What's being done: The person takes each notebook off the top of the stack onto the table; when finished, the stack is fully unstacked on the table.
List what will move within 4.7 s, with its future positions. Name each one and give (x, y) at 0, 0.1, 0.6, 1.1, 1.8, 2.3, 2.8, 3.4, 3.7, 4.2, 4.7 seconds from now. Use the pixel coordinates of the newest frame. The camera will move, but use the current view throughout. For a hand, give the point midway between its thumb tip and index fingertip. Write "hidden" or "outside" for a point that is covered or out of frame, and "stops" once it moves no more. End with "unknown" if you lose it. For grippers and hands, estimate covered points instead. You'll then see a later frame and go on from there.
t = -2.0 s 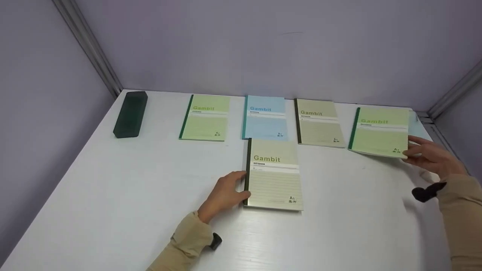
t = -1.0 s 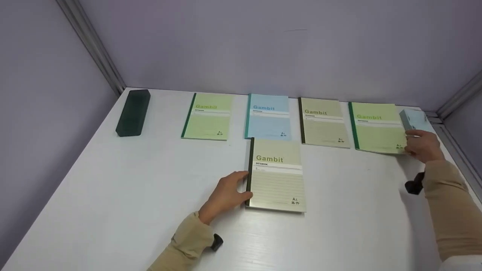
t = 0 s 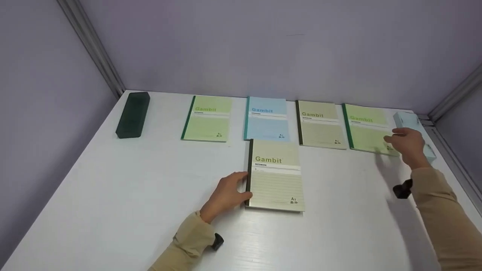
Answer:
beige Gambit notebook: (274, 174) (274, 174) (274, 174) (274, 174) (274, 174) (275, 174) (275, 174) (275, 174) (274, 174) (272, 174) (258, 170)
left hand: (250, 181) (250, 181) (250, 181) (250, 181) (255, 171) (253, 169) (253, 169) (254, 169) (253, 169) (249, 169) (239, 161)
right hand: (384, 131) (378, 132) (321, 163) (301, 174) (300, 172) (299, 175) stops

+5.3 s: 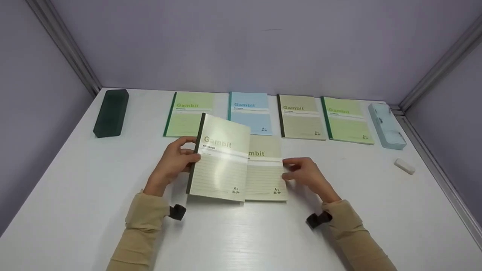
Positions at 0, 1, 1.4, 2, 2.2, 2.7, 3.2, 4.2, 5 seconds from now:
beige Gambit notebook: (221, 157) (184, 169) (183, 172) stops
left hand: (201, 147) (164, 162) (163, 166) (162, 168) (163, 162) (215, 158) (236, 168) stops

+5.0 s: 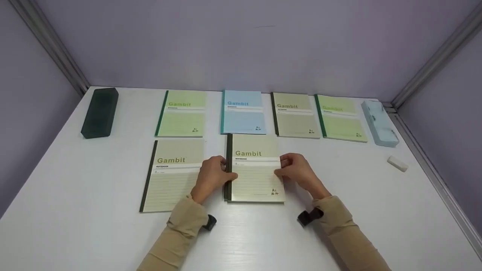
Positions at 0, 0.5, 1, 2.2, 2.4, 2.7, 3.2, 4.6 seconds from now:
beige Gambit notebook: (255, 166) (257, 168) (259, 167) (297, 158) (308, 156) (325, 158) (345, 167) (358, 173)
right hand: (277, 165) (279, 162) (281, 158) (320, 152) (330, 151) (347, 153) (369, 162) (380, 170)

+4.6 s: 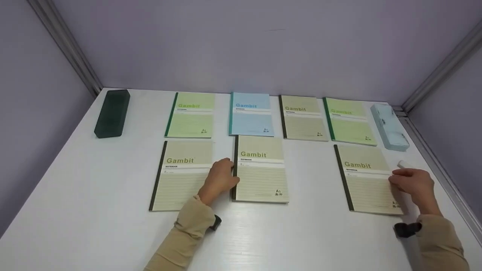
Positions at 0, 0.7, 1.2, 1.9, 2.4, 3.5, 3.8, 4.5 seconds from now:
beige Gambit notebook: (261, 167) (261, 167) (261, 167) (261, 167) (261, 167) (262, 168) (263, 169) (271, 166)
right hand: (390, 174) (362, 156) (294, 167) (284, 168) (283, 169) (285, 169) (284, 166) (290, 161)

